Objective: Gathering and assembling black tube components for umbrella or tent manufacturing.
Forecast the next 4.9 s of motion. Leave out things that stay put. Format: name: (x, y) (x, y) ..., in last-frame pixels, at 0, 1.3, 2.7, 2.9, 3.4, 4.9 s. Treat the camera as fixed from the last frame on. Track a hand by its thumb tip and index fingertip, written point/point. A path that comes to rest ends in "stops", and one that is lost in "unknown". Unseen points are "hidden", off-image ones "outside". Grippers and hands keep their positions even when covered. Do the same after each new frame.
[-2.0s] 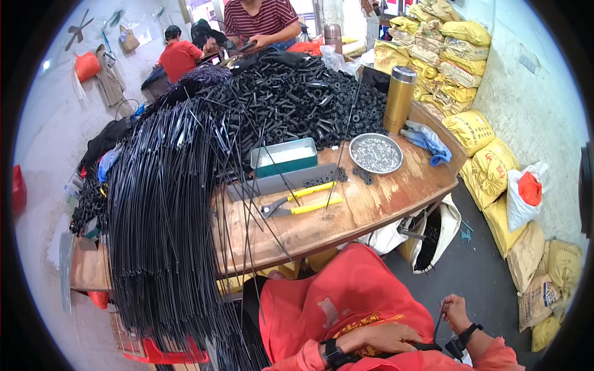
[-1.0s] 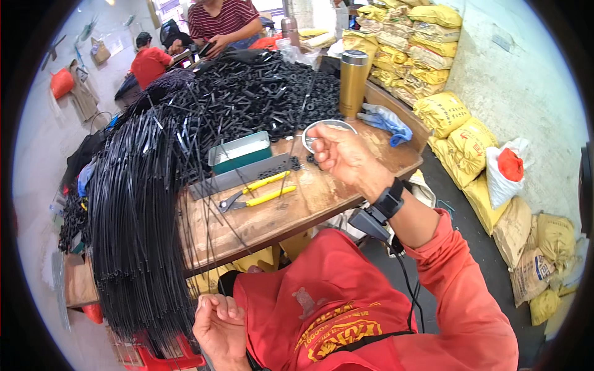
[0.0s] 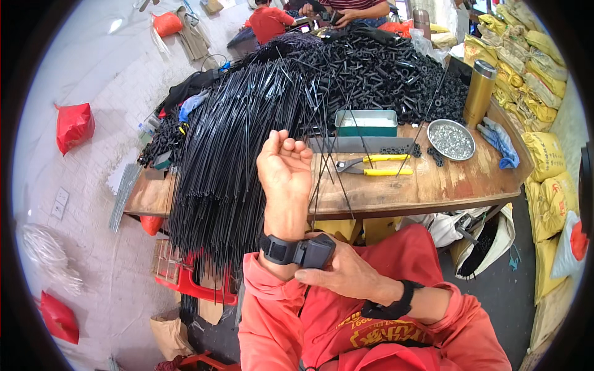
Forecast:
bunch of thin black umbrella ribs: (327, 158) (316, 126) (296, 111) (263, 117) (193, 110) (324, 119)
left hand: (272, 131)/(282, 133) (312, 123)/(302, 128) (304, 87)/(304, 98) (263, 75)/(261, 86) (182, 78)/(190, 78) (226, 80)/(235, 77)
right hand: (298, 278)/(304, 246) (430, 108)/(432, 108) (309, 126)/(318, 133) (323, 150)/(341, 150) (327, 141)/(328, 147) (291, 88)/(281, 99)

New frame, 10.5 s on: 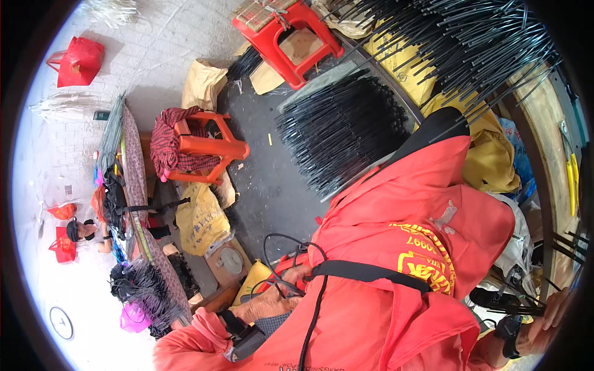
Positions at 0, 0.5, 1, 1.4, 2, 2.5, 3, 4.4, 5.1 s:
left hand: (309, 306)/(311, 271) (302, 299)/(303, 290) (389, 205)/(394, 197) (449, 183)/(453, 180) (460, 160)/(462, 157) (420, 144)/(421, 140) (399, 158)/(399, 155) (401, 183)/(395, 182) (397, 214)/(389, 213)

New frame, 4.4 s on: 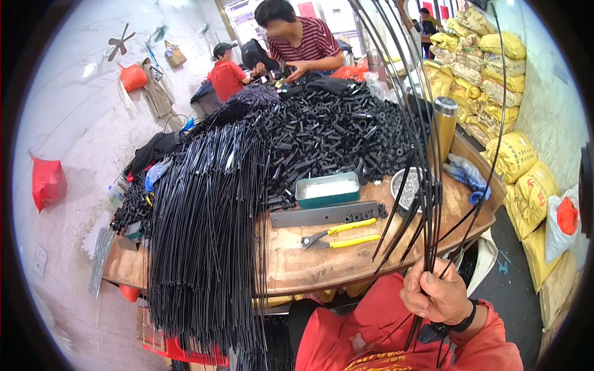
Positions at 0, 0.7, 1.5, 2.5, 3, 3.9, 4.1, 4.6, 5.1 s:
bunch of thin black umbrella ribs: (429, 209) (445, 214) (358, 292) (424, 261) (420, 253) (381, 272) (384, 268) (362, 347) (400, 281)
left hand: outside outside (379, 347)/(386, 335) outside outside (342, 330)/(351, 328) (361, 330)/(367, 327) outside unknown
right hand: (430, 272)/(417, 290) (445, 285)/(425, 291) (383, 332)/(379, 339) (426, 281)/(424, 283) (427, 263)/(423, 266) (391, 294)/(376, 302) (391, 294)/(376, 303) (364, 365)/(369, 357) (415, 269)/(401, 274)

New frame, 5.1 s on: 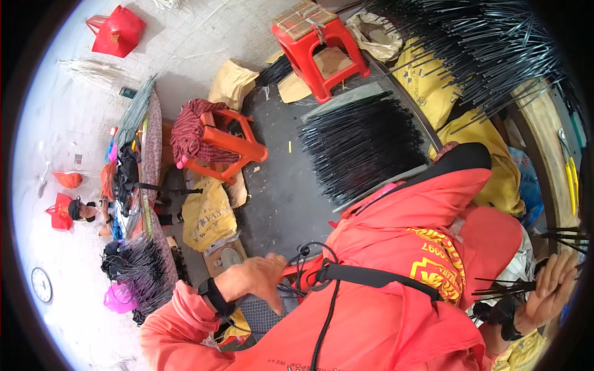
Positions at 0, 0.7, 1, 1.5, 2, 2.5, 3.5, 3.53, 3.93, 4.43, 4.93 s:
bunch of thin black umbrella ribs: (562, 258) hidden hidden hidden hidden (571, 207) (529, 222) (529, 222) (530, 205) (544, 212) (529, 206)
left hand: (276, 310)/(273, 280) (295, 181)/(293, 177) (305, 197)/(298, 195) (243, 209)/(248, 214) (545, 261)/(546, 258) (565, 237)/(562, 240) (532, 217)/(531, 218) (532, 214)/(530, 215) (536, 201)/(534, 203) (547, 201)/(553, 199) (533, 199)/(534, 199)
right hand: (571, 270)/(567, 257) (556, 295)/(546, 301) (560, 294)/(552, 302) unknown

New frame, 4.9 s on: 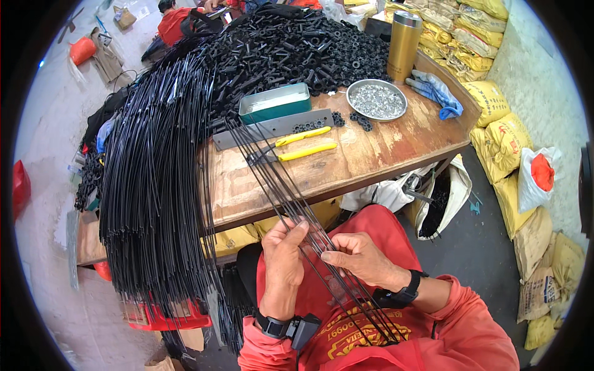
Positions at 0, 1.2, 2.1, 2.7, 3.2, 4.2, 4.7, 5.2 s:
bunch of thin black umbrella ribs: (308, 232) (258, 233) (177, 284) (208, 232) (244, 229) (284, 319) (305, 215) (296, 207)
left hand: (303, 223)/(303, 223) (281, 239)/(290, 226) (216, 301)/(220, 286) (248, 240)/(253, 223) (292, 258)/(291, 231) (330, 332)/(342, 315) (325, 222)/(328, 215) (311, 213)/(320, 209)
right hand: (324, 254)/(337, 264) (305, 176)/(309, 194) (216, 156)/(227, 156) (315, 231)/(326, 228) (364, 304)/(366, 289) (290, 164)/(285, 148) (339, 157)/(331, 144) (307, 93)/(310, 94)

